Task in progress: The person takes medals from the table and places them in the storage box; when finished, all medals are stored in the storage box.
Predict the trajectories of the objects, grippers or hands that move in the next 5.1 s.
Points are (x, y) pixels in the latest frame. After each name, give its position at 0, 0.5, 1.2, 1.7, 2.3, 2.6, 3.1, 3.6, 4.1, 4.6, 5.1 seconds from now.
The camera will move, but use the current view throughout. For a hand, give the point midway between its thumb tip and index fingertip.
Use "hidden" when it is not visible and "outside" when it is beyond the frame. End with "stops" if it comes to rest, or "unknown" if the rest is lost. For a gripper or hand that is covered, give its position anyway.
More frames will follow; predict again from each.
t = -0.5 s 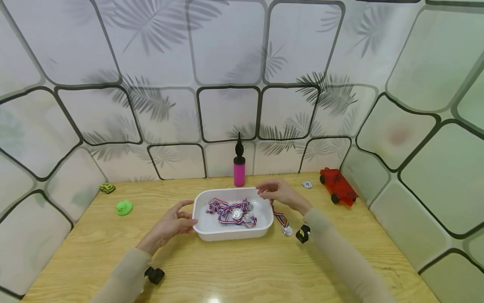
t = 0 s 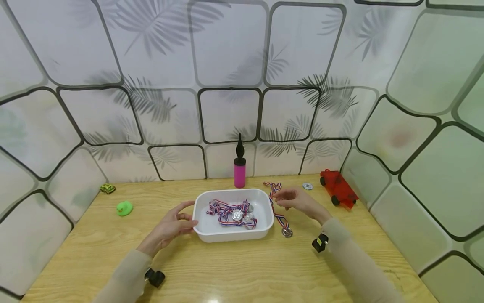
silver medal with red, white and blue ribbon: (287, 231) (287, 231) (285, 237) (284, 236) (283, 229) (284, 222) (291, 202) (296, 184) (295, 172) (294, 160) (288, 154)
right hand: (275, 200) (286, 222) (285, 235) (283, 235) (280, 225) (281, 218) (290, 201) (295, 184) (295, 170) (294, 159) (289, 153)

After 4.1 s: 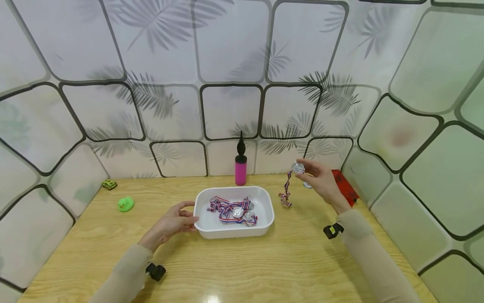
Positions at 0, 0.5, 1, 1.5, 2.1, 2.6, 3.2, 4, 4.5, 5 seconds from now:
silver medal with red, white and blue ribbon: (297, 168) (296, 158) (291, 151) (281, 150) (262, 159) (244, 174) (233, 198) (232, 212) (238, 221) (238, 221)
right hand: (296, 167) (295, 157) (291, 150) (280, 150) (262, 160) (242, 173) (231, 198) (230, 214) (234, 218) (237, 212)

